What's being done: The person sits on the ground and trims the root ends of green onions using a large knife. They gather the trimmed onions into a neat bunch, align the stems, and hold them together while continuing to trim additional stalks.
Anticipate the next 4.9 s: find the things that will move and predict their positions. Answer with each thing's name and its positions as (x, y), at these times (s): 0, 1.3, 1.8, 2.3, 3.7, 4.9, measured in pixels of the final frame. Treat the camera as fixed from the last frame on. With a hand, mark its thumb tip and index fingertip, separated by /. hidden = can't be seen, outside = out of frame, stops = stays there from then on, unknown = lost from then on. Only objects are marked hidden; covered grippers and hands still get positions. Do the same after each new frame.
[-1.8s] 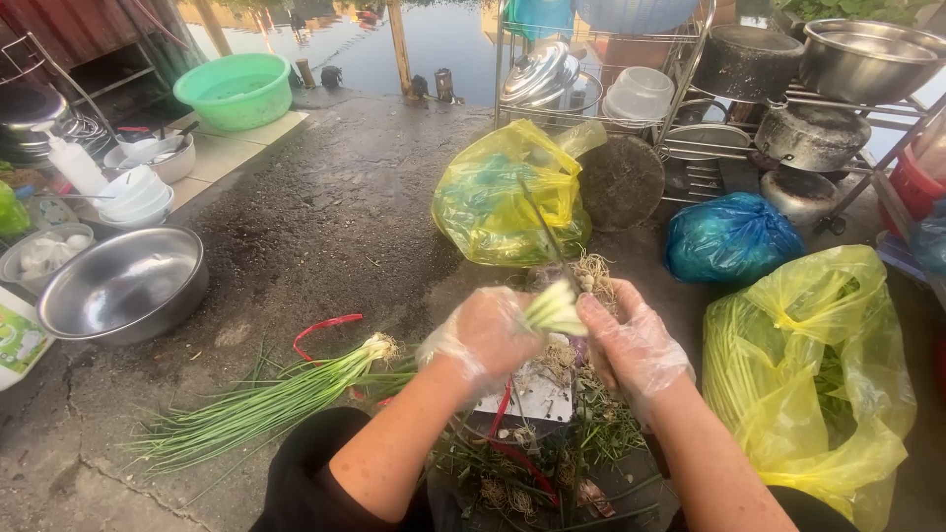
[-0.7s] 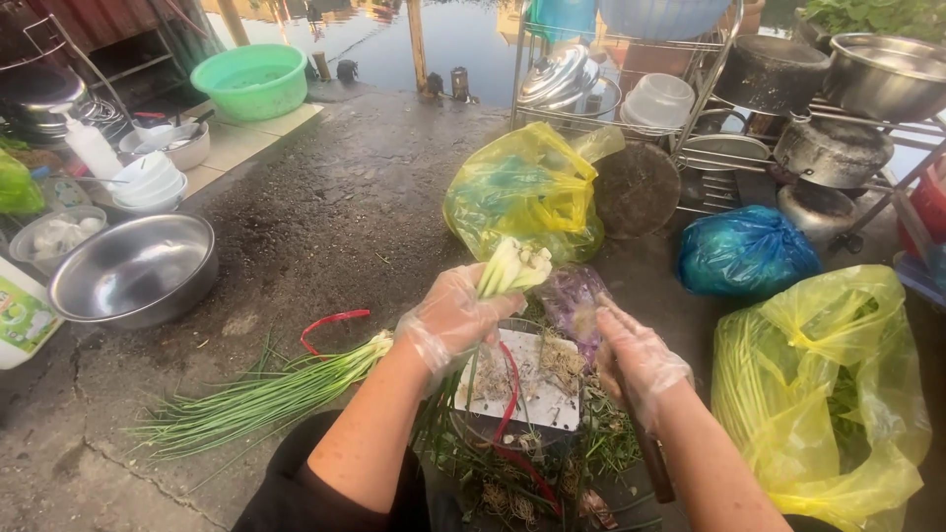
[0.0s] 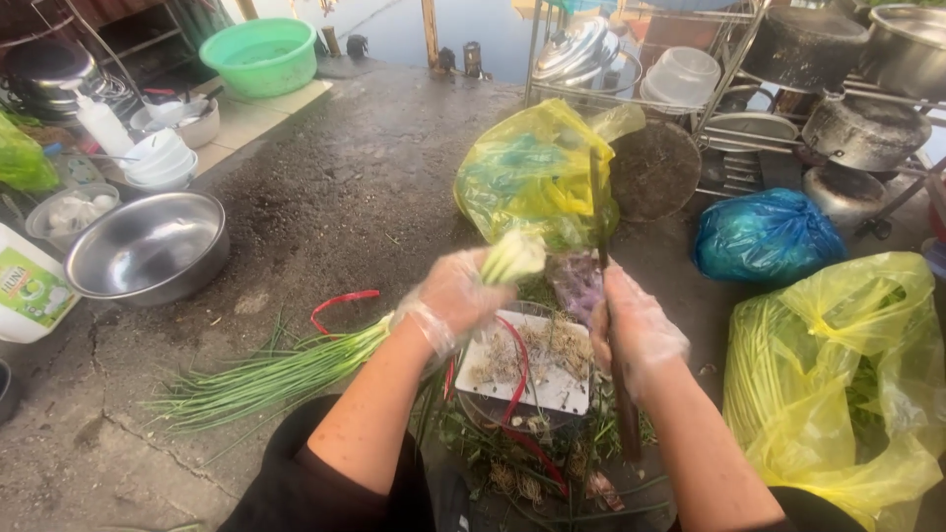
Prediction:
trimmed bunch of green onions: (466, 303) (563, 328) (574, 333) (559, 324) (585, 318) (592, 330)
large knife with wooden handle: (609, 303) (634, 412) stops
left hand: (530, 302)/(520, 271) (619, 333)/(609, 310) (627, 345)/(614, 323) (607, 336)/(600, 311) (631, 316)/(611, 282) (627, 286)/(608, 283)
right hand: (584, 269)/(575, 304) (658, 276)/(660, 271) (678, 269)/(676, 266) (615, 280)/(626, 252) (561, 291)/(576, 287) (602, 259)/(629, 267)

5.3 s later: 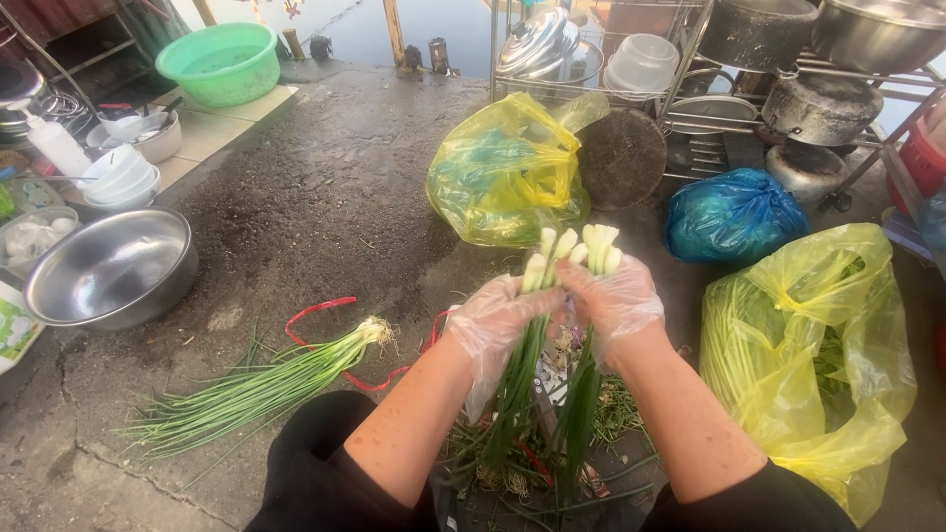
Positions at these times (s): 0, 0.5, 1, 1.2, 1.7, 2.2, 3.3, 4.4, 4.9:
trimmed bunch of green onions: (550, 332) (532, 310) (564, 297) (563, 299) (560, 288) (561, 291) (563, 347) (529, 353) (478, 287)
left hand: (573, 291)/(569, 294) (558, 310)/(555, 303) (552, 313)/(540, 308) (546, 314)/(542, 301) (546, 316)/(537, 303) (531, 296)/(525, 289) (600, 272)/(593, 258) (587, 320)/(583, 302) (409, 184)/(425, 185)
right hand: (546, 264)/(558, 260) (563, 274)/(575, 228) (556, 272)/(573, 229) (581, 272)/(592, 263) (580, 276)/(590, 262) (584, 274)/(597, 273) (591, 219)/(576, 227) (582, 240)/(563, 235) (643, 233)/(631, 240)

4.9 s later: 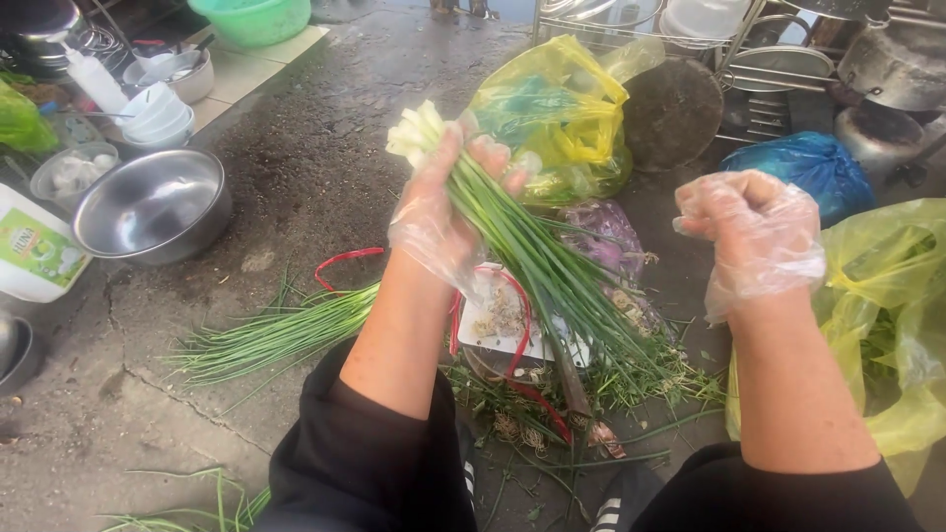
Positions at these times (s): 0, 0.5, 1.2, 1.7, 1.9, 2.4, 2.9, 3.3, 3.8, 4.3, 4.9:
trimmed bunch of green onions: (520, 239) (518, 217) (500, 226) (557, 235) (521, 232) (502, 218) (473, 220) (464, 223) (469, 223) (463, 222) (436, 214)
left hand: (454, 122)/(470, 124) (481, 139)/(490, 169) (433, 132)/(437, 159) (571, 164)/(567, 186) (503, 145)/(506, 177) (464, 135)/(472, 165) (394, 128)/(394, 155) (372, 137)/(369, 165) (370, 130)/(376, 161) (366, 134)/(370, 167) (339, 122)/(343, 132)
right hand: (708, 189)/(693, 197) (540, 262)/(548, 254) (613, 278)/(668, 161) (535, 293)/(559, 240) (639, 219)/(649, 201) (589, 269)/(582, 256) (749, 194)/(729, 169) (646, 232)/(656, 224) (581, 277)/(579, 251) (606, 236)/(605, 238) (617, 282)/(606, 277)

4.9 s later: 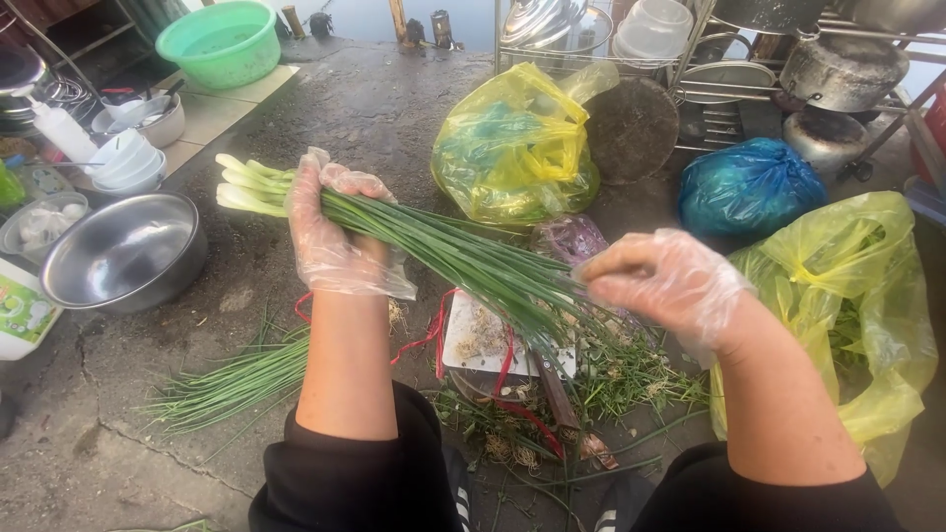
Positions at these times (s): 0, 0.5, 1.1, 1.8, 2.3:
trimmed bunch of green onions: (414, 236) (414, 234) (406, 231) (408, 234) (391, 233)
left hand: (315, 157)/(319, 165) (312, 153)/(315, 163) (313, 165)/(322, 191) (319, 163)/(329, 195) (287, 169)/(291, 197)
right hand: (588, 287)/(579, 283) (590, 268)/(579, 272) (593, 279)/(575, 275) (564, 263)/(557, 261) (659, 229)/(656, 232)

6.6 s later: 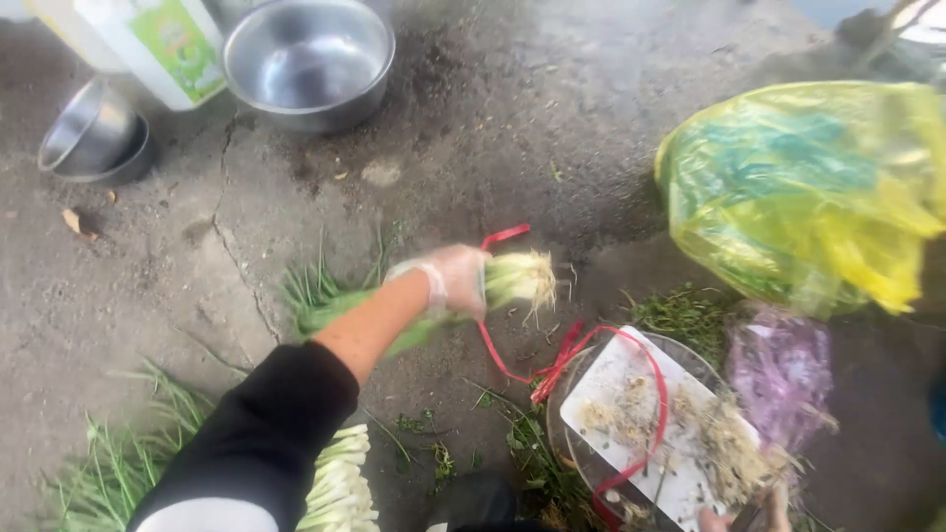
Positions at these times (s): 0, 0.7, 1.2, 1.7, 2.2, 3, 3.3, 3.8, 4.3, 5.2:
large knife with wooden handle: (749, 517) outside outside outside outside outside outside outside outside outside
bunch of green onions with roots: (421, 303) (587, 464) (583, 467) (597, 416) (695, 490) outside outside outside outside outside
left hand: (473, 317)/(483, 306) (706, 428)/(676, 398) (733, 475)/(679, 444) (701, 353)/(702, 342) (792, 458)/(825, 442) outside outside outside outside outside
right hand: (726, 513)/(772, 462) outside outside outside outside outside outside outside outside outside

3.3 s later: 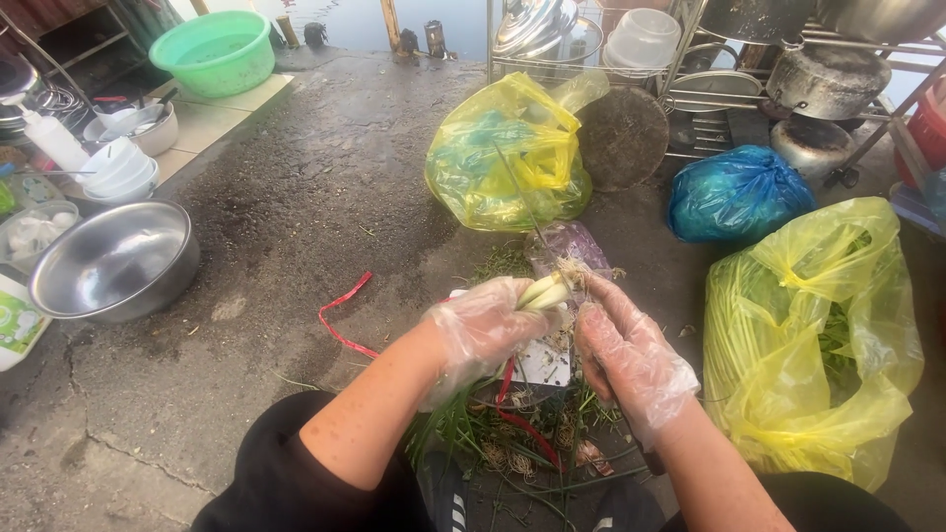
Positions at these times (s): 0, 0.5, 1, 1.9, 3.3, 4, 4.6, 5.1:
large knife with wooden handle: (576, 310) (595, 284) (592, 286) (641, 307) (593, 309) (599, 308) (635, 289) (627, 287)
bunch of green onions with roots: (485, 343) (495, 331) (497, 333) (480, 345) (462, 346) (456, 351) (441, 361) (447, 357)
left hand: (560, 318)/(538, 325) (545, 298)/(553, 276) (549, 301)/(557, 284) (533, 311)/(533, 298) (530, 309)/(509, 325) (507, 310)/(490, 308) (507, 347)/(491, 332) (471, 317)/(463, 310)
right hand: (585, 310)/(573, 273) (609, 282)/(591, 264) (602, 291)/(596, 270) (646, 270)/(656, 252) (613, 285)/(585, 365) (612, 280)/(586, 350) (647, 277)/(617, 348) (648, 275)/(609, 338)

